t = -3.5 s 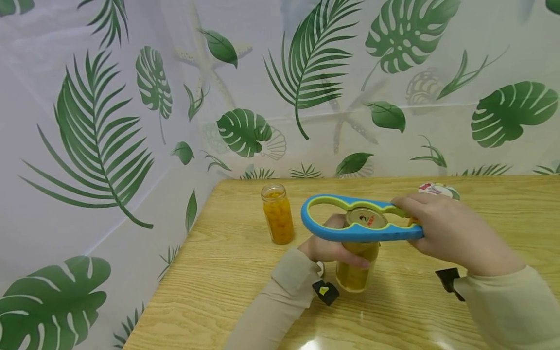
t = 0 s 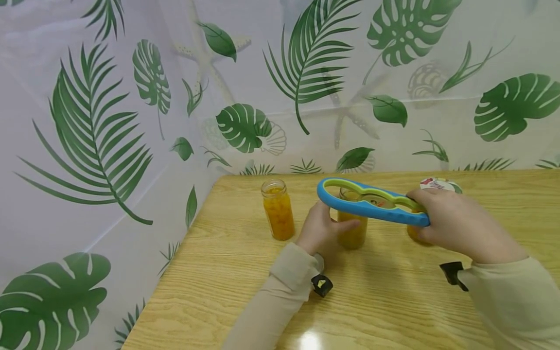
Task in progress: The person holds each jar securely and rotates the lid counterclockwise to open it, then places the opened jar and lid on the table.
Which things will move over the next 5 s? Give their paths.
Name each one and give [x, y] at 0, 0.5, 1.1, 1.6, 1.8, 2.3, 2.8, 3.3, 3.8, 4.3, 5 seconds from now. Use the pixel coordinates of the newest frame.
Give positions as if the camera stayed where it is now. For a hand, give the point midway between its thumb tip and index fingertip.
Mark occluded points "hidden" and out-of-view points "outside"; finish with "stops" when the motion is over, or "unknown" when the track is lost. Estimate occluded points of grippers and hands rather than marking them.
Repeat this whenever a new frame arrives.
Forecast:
blue and green jar opener: [374, 202] [372, 202] [371, 203] [365, 204] [358, 202] [363, 217] [372, 256] [372, 264] stops
glass jar of yellow-green fruit: [352, 221] [354, 218] [357, 209] [360, 203] stops
gold metal lid with white inside: [376, 202] [375, 202] [374, 202] [368, 202] [367, 206] [364, 216] [371, 248] [370, 256] [368, 257] [367, 258] [377, 256]
left hand: [358, 207] [357, 206] [355, 205] [345, 202] [338, 205] [322, 214] [321, 217] [323, 219] stops
right hand: [407, 212] [407, 212] [406, 213] [399, 215] [387, 218] [372, 243] [383, 271] [385, 271] stops

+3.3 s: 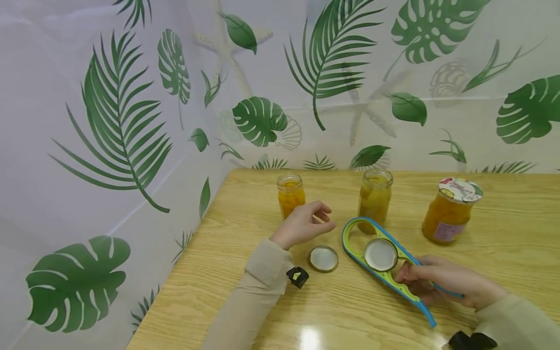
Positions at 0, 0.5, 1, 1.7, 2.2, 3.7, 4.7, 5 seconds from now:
blue and green jar opener: [388, 262] [386, 263] [382, 265] [384, 262] [382, 262] [419, 199] [448, 179] [457, 176]
left hand: [338, 215] [339, 217] [340, 219] [340, 218] [340, 218] [367, 220] [424, 207] [442, 207]
right hand: [400, 269] [402, 267] [400, 267] [401, 266] [399, 266] [431, 220] [467, 205] [475, 202]

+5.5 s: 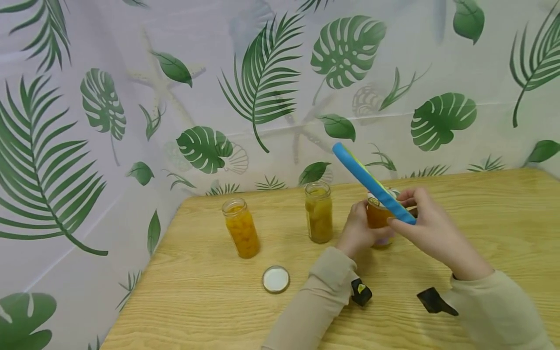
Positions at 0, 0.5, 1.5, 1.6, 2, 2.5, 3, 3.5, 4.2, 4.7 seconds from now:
blue and green jar opener: [374, 184] [370, 188] [368, 189] [369, 190] [372, 188] [351, 205] [345, 214] [344, 220] stops
wide jar of orange fruit with purple label: [382, 222] [384, 229] [376, 245] [375, 247] [370, 241] [340, 248] [316, 240] stops
white lid with fruit print: [384, 197] [389, 201] [377, 218] [377, 219] [373, 216] [341, 222] [315, 210] stops
left hand: [383, 211] [385, 214] [388, 228] [387, 229] [380, 226] [353, 230] [330, 221] stops
right hand: [392, 205] [389, 207] [386, 207] [386, 207] [391, 202] [378, 215] [371, 220] [372, 222] stops

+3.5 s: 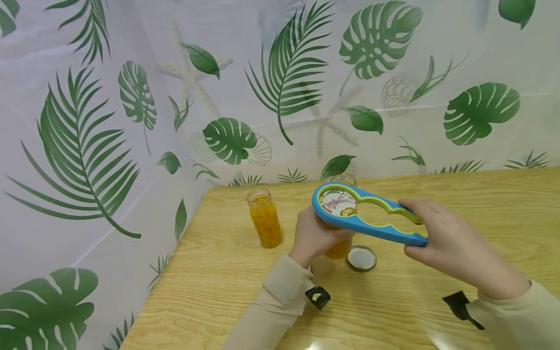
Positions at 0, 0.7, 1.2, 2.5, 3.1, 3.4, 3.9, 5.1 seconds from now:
blue and green jar opener: [371, 215] [372, 219] [373, 216] [375, 218] [380, 220] [385, 223] [391, 227] [397, 239]
wide jar of orange fruit with purple label: [337, 231] [338, 233] [338, 234] [340, 234] [342, 237] [345, 242] [350, 250] [355, 266]
white lid with fruit print: [338, 203] [339, 206] [339, 205] [342, 207] [345, 210] [348, 214] [352, 221] [359, 237]
left hand: [350, 212] [351, 214] [352, 215] [353, 217] [358, 220] [361, 224] [365, 231] [369, 246]
right hand: [401, 218] [402, 221] [403, 220] [405, 222] [414, 225] [418, 226] [423, 230] [430, 234]

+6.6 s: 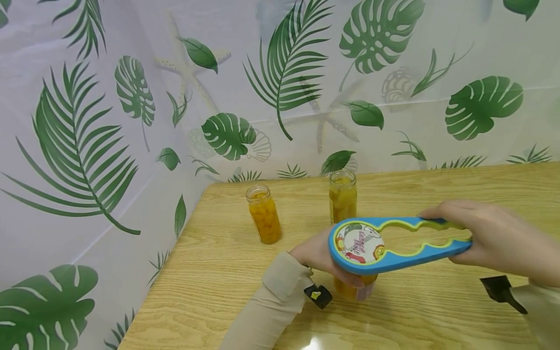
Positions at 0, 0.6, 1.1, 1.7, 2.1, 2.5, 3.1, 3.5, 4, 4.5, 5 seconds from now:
blue and green jar opener: [399, 243] [401, 249] [403, 253] [402, 250] [409, 235] [404, 234] [396, 232] stops
wide jar of orange fruit with purple label: [356, 275] [357, 284] [357, 288] [358, 284] [360, 270] [361, 266] stops
white lid with fruit print: [360, 245] [361, 253] [362, 256] [362, 250] [363, 237] [362, 234] [358, 230] stops
left hand: [368, 253] [367, 261] [368, 266] [370, 262] [374, 248] stops

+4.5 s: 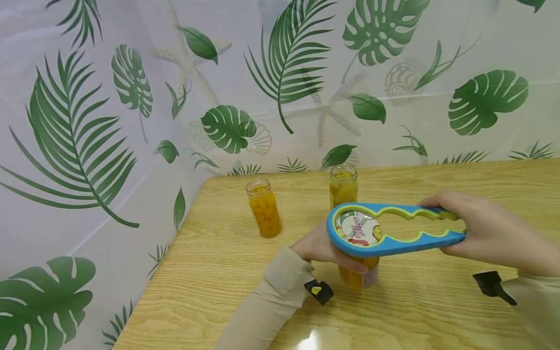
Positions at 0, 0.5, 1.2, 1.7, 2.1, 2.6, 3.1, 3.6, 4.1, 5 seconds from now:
blue and green jar opener: [396, 228] [395, 229] [398, 204] [390, 215] [387, 220] [388, 221] [388, 223] [389, 226] [395, 218] [493, 212]
wide jar of orange fruit with purple label: [358, 260] [358, 259] [358, 259] [354, 252] [352, 249] [350, 247] [349, 248] [351, 251] [354, 248] [407, 213]
white lid with fruit print: [358, 229] [358, 228] [357, 228] [354, 219] [351, 217] [351, 216] [351, 219] [351, 222] [359, 212] [452, 196]
left hand: [371, 241] [372, 243] [371, 244] [368, 234] [365, 232] [363, 227] [362, 230] [363, 235] [371, 231] [423, 208]
right hand: [425, 222] [424, 222] [421, 222] [423, 232] [424, 237] [425, 237] [425, 228] [425, 231] [430, 227] [538, 235]

